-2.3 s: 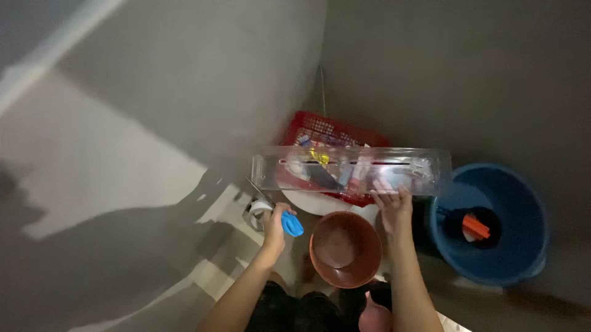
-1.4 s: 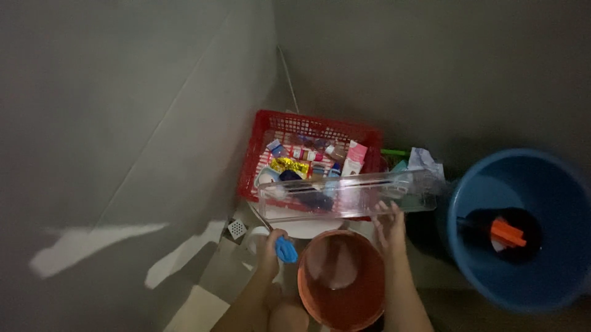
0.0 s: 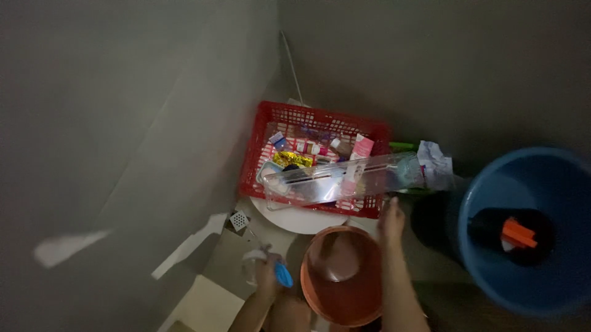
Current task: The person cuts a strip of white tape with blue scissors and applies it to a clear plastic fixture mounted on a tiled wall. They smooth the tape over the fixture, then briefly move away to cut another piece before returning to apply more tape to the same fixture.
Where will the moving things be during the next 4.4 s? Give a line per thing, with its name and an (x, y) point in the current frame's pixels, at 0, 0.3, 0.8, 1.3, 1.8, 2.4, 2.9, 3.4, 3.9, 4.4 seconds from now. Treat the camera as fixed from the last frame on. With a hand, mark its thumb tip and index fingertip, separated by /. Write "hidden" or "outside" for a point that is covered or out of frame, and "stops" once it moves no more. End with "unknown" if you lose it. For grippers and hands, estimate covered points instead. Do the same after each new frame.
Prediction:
blue-handled scissors: (274, 263) (300, 266) (365, 312) outside outside outside outside outside hidden hidden
roll of white tape: (256, 267) (279, 256) (276, 296) outside outside outside (228, 330) outside hidden outside
left hand: (275, 253)/(280, 259) (309, 259)/(305, 258) outside/(305, 330) outside outside outside (217, 328)/(213, 305) outside unknown
right hand: (395, 198)/(385, 207) (313, 283)/(314, 261) outside/(357, 300) outside outside outside outside outside outside unknown

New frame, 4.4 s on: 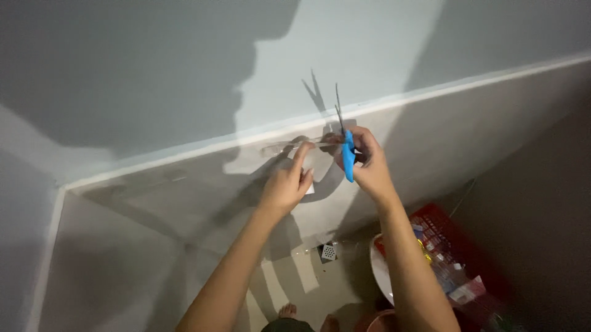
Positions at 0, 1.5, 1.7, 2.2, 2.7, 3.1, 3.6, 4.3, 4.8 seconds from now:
blue-handled scissors: (346, 140) (298, 170) (298, 174) (298, 175) (298, 174) (332, 198) (411, 224) (406, 255) (409, 243)
roll of white tape: (309, 187) (299, 198) (302, 203) (305, 201) (302, 200) (331, 236) (375, 241) (389, 226) (380, 224)
left hand: (313, 173)/(308, 141) (310, 169)/(311, 138) (311, 175)/(312, 142) (314, 176)/(310, 141) (310, 174)/(310, 138) (343, 195)/(343, 170) (379, 242)/(388, 217) (387, 246)/(399, 231) (378, 237)/(380, 209)
right hand: (337, 157)/(343, 132) (337, 139)/(334, 138) (324, 127)/(331, 138) (317, 103)/(311, 95) (355, 150)/(351, 142) (368, 206)/(362, 195) (404, 241)/(412, 215) (388, 270)/(405, 251) (397, 251)/(417, 229)

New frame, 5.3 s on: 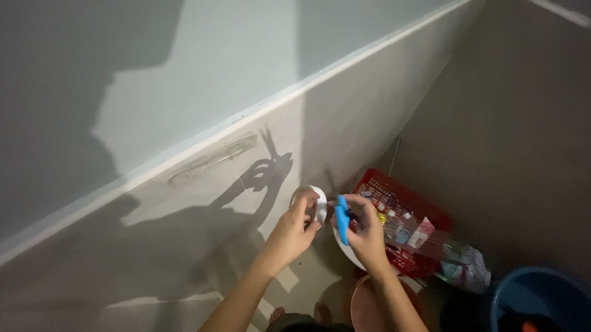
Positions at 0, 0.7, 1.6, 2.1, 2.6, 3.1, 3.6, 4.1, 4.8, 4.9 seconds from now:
blue-handled scissors: (340, 208) (322, 202) (336, 189) (370, 219) (364, 220) (362, 219) (359, 223) (362, 227) (285, 257) (283, 250)
roll of white tape: (312, 207) (301, 207) (313, 227) (317, 226) (319, 230) (319, 234) (318, 243) (320, 244) (271, 225) (264, 220)
short strip of white tape: hidden hidden hidden hidden hidden hidden (326, 222) (322, 214) (278, 199) (272, 198)
left hand: (320, 222)/(316, 194) (314, 224)/(310, 202) (317, 230)/(319, 212) (317, 231)/(320, 202) (319, 234)/(326, 204) (319, 235)/(326, 209) (319, 223)/(324, 221) (315, 216)/(318, 214) (269, 222)/(277, 207) (259, 226)/(270, 209)
right hand: (335, 220)/(344, 199) (325, 214)/(335, 196) (332, 204)/(340, 183) (390, 242)/(384, 211) (385, 239)/(375, 210) (375, 236)/(368, 214) (371, 238)/(367, 216) (375, 241)/(367, 220) (302, 264)/(285, 241) (296, 229)/(294, 216)

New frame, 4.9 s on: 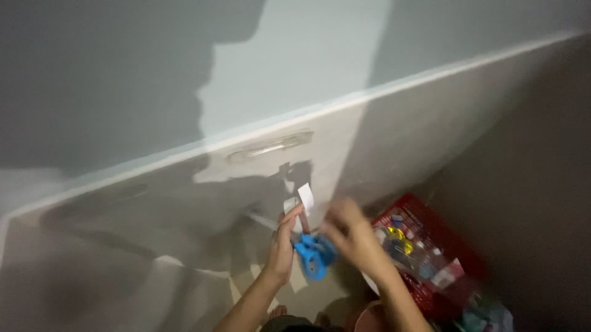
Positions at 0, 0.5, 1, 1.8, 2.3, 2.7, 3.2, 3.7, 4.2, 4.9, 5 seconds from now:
blue-handled scissors: (305, 247) (281, 227) (270, 197) (268, 186) stops
roll of white tape: (294, 214) (290, 197) (285, 176) (281, 167) stops
short strip of white tape: (306, 196) (261, 187) (315, 131) (296, 123) (322, 115) (294, 128) (295, 128) (289, 134) stops
left hand: (288, 218)/(301, 206) (270, 206)/(280, 189) (276, 165)/(270, 136) (275, 163)/(266, 138) (277, 160)/(265, 137) (276, 161)/(268, 134) (277, 163)/(268, 136) (277, 165)/(267, 135) stops
right hand: (323, 230)/(324, 218) (331, 179)/(333, 169) (329, 134)/(328, 137) (312, 123)/(315, 128) (323, 136)/(333, 120) (306, 129)/(309, 124) (312, 124)/(313, 121) (304, 130)/(303, 125) (303, 134)/(302, 128) (305, 136)/(302, 133) (302, 140)/(300, 133)

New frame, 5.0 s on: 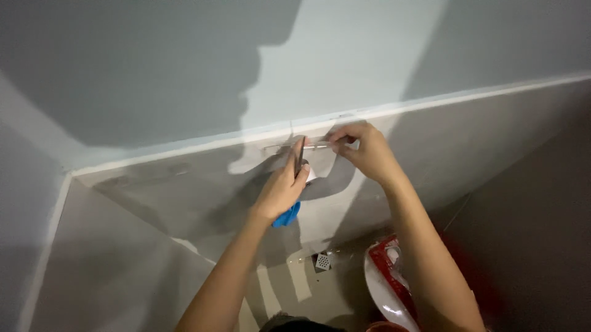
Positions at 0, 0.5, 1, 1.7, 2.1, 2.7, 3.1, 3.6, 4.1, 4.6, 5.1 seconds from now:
blue-handled scissors: (295, 184) (304, 172) (303, 171) (301, 172) (299, 175) stops
right hand: (333, 148)/(331, 140) (331, 145)/(322, 139) (336, 145)/(336, 138) (330, 145)/(332, 139) (338, 142)/(339, 143) (337, 144)/(338, 145) (338, 147)/(338, 148) (339, 147)/(339, 149) (337, 136)/(336, 139) (338, 139)/(341, 142) (340, 141)/(334, 132)

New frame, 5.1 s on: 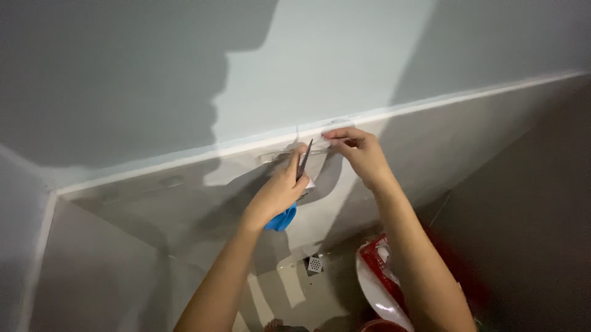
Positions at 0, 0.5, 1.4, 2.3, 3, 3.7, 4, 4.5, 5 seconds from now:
roll of white tape: (308, 185) (308, 191) (313, 180) (311, 189) (311, 190) (312, 189) (312, 188) (312, 172) (311, 174)
short strip of white tape: (320, 143) (329, 133) (377, 142) (315, 144) (324, 139) (319, 149) stops
left hand: (306, 176)/(301, 146) (308, 182)/(302, 138) (314, 171)/(310, 136) (310, 187)/(309, 149) (308, 188)/(308, 148) (310, 186)/(310, 144) (310, 187)/(310, 145) (308, 168)/(305, 146) (310, 169)/(306, 144)
right hand: (333, 146)/(327, 137) (349, 124)/(357, 123) (390, 158)/(398, 155) (328, 145)/(329, 142) (338, 139)/(337, 135) (329, 150)/(328, 143) (334, 153)/(330, 146) (325, 149)/(319, 144) (323, 150)/(330, 145)

